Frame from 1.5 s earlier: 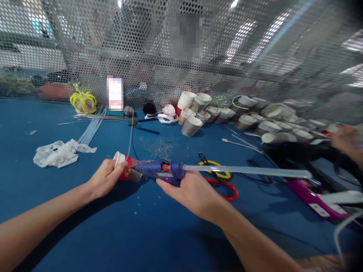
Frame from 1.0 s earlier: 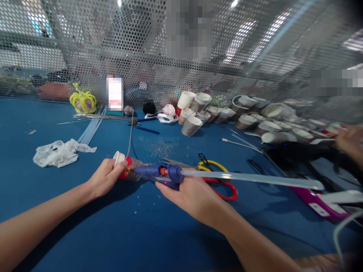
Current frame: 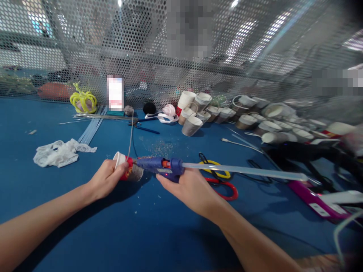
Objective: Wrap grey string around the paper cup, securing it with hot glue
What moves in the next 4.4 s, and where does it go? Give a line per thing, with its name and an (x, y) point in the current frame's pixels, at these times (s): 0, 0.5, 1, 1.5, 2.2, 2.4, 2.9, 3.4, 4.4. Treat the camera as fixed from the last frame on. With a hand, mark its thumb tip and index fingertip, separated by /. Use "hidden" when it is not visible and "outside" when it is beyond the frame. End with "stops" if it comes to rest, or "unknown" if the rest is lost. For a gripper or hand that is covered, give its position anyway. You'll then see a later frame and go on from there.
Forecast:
blue hot glue gun: (162, 166) (161, 163) (162, 163) (161, 166) (161, 173) (161, 174) (162, 171) (161, 165) (160, 173)
right hand: (160, 174)/(160, 176) (159, 171)/(160, 176) (160, 172)/(163, 179) (160, 175)/(159, 176) (160, 179)/(161, 180) (161, 181)/(163, 184) (160, 179)/(160, 180) (159, 172)/(160, 174) (161, 180)/(158, 181)

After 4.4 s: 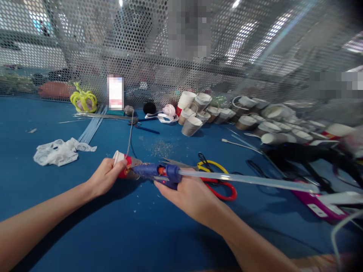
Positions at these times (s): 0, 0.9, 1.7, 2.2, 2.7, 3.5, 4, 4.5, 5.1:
red and white paper cup partly wrapped in string: (128, 168) (129, 168) (129, 168) (128, 168) (130, 169) (135, 180) (136, 183) stops
blue hot glue gun: (159, 172) (164, 157) (164, 136) (163, 135) (167, 143) stops
grey string: (130, 144) (130, 144) (130, 144) (130, 144) (130, 144) (146, 150) (142, 151) (138, 152) (136, 153)
left hand: (127, 160)/(124, 176) (127, 162)/(118, 176) (126, 162)/(117, 174) (127, 162)/(117, 173) (127, 165)/(120, 178) (131, 169)/(124, 187) (130, 175)/(124, 194) (129, 178)/(124, 198) (129, 178)/(120, 198)
right hand: (160, 179)/(158, 180) (161, 168)/(169, 181) (161, 138)/(164, 146) (160, 137)/(165, 146) (124, 146)/(124, 161) (143, 145)/(142, 153) (140, 149)/(140, 157) (135, 155)/(138, 163) (133, 160)/(138, 169)

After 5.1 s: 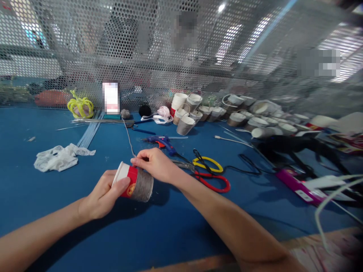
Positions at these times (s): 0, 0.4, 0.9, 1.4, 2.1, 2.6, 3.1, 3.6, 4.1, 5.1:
red and white paper cup partly wrapped in string: (134, 183) (134, 183) (131, 173) (131, 175) (131, 174) (130, 173) stops
blue hot glue gun: (163, 142) (163, 142) (163, 142) (163, 142) (163, 142) (159, 134) (162, 154) (158, 164) (157, 170) (157, 172)
grey string: (134, 154) (134, 154) (131, 150) stops
left hand: (128, 177)/(121, 196) (127, 177)/(121, 195) (125, 174)/(125, 189) (130, 161)/(130, 177) (130, 166)/(125, 181) (130, 164)/(123, 180) (129, 163)/(122, 177) (129, 162)/(125, 176) (129, 162)/(128, 176) (128, 163)/(129, 176)
right hand: (132, 160)/(136, 168) (131, 162)/(138, 170) (138, 156)/(132, 166) (137, 188)/(132, 160) (172, 129)/(169, 138) (166, 143)/(168, 135) (163, 167)/(165, 173) (159, 176)/(165, 181) (158, 178)/(162, 179) (160, 180)/(168, 183)

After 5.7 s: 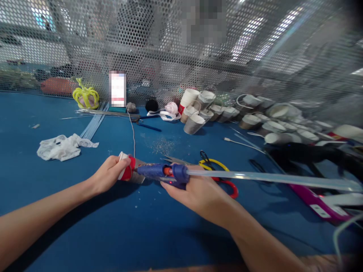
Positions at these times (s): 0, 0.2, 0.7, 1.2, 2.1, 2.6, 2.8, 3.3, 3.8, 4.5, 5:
blue hot glue gun: (166, 173) (167, 167) (168, 165) (169, 162) (168, 161) (167, 169) (168, 165) (166, 171) (168, 162) (167, 158) (177, 139)
left hand: (132, 159)/(133, 173) (132, 160)/(127, 175) (132, 160)/(125, 177) (132, 162)/(123, 177) (132, 164)/(124, 178) (131, 160)/(124, 175) (131, 161)/(123, 177) (131, 160)/(128, 177) (131, 164)/(122, 178) stops
right hand: (165, 181)/(169, 182) (165, 176)/(171, 180) (166, 176)/(171, 180) (167, 173)/(177, 183) (167, 172)/(180, 181) (166, 181)/(173, 185) (167, 176)/(175, 183) (166, 180)/(169, 183) (166, 172)/(177, 180) (165, 169)/(176, 178) (173, 147)/(174, 151)

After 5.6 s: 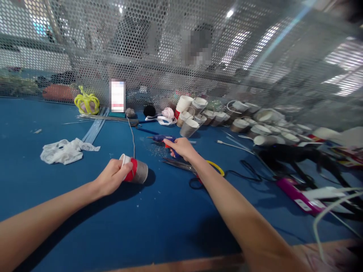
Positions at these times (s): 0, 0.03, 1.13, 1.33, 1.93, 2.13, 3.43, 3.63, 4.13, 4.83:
red and white paper cup partly wrapped in string: (134, 170) (134, 170) (139, 180) (138, 178) (140, 182) stops
grey string: (134, 144) (134, 144) (145, 152) (151, 151) (150, 152) (149, 154) (141, 157) stops
left hand: (131, 163)/(125, 178) (131, 163)/(125, 178) (137, 170)/(127, 186) (137, 166)/(128, 182) (137, 173)/(129, 191) (136, 174)/(126, 191) (134, 177)/(123, 194) stops
right hand: (164, 140)/(171, 149) (164, 140)/(171, 149) (142, 154)/(143, 157) (149, 148)/(152, 153) (148, 150)/(149, 157) (146, 151)/(148, 159) (138, 164)/(144, 170) stops

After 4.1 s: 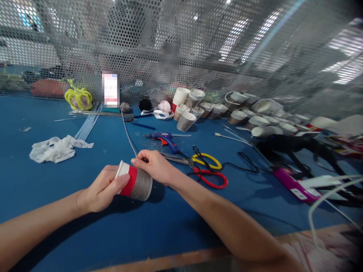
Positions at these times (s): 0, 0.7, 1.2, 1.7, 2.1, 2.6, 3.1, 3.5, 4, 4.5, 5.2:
red and white paper cup partly wrapped in string: (134, 182) (133, 181) (132, 178) (130, 167) (127, 165) (127, 163) stops
blue hot glue gun: (164, 138) (164, 138) (164, 138) (164, 138) (164, 138) (164, 138) (164, 138) (163, 137) (161, 135) (160, 155) (158, 162)
grey string: (136, 153) (134, 152) (133, 151) (124, 138) stops
left hand: (128, 174)/(117, 192) (126, 174)/(115, 192) (125, 175)/(116, 190) (123, 173)/(121, 185) (128, 153)/(130, 164) (127, 154)/(127, 161) (125, 153)/(131, 159) (127, 157)/(131, 165) (126, 156)/(130, 165) (127, 155)/(127, 168) (128, 154)/(132, 165)
right hand: (132, 160)/(139, 167) (132, 161)/(136, 166) (130, 158)/(135, 164) (137, 161)/(130, 158) (131, 181)/(127, 153) (130, 180)/(127, 148) (154, 135)/(153, 134) (165, 140)/(166, 138) (157, 149)/(159, 152) (155, 167)/(158, 173) (154, 172)/(155, 172)

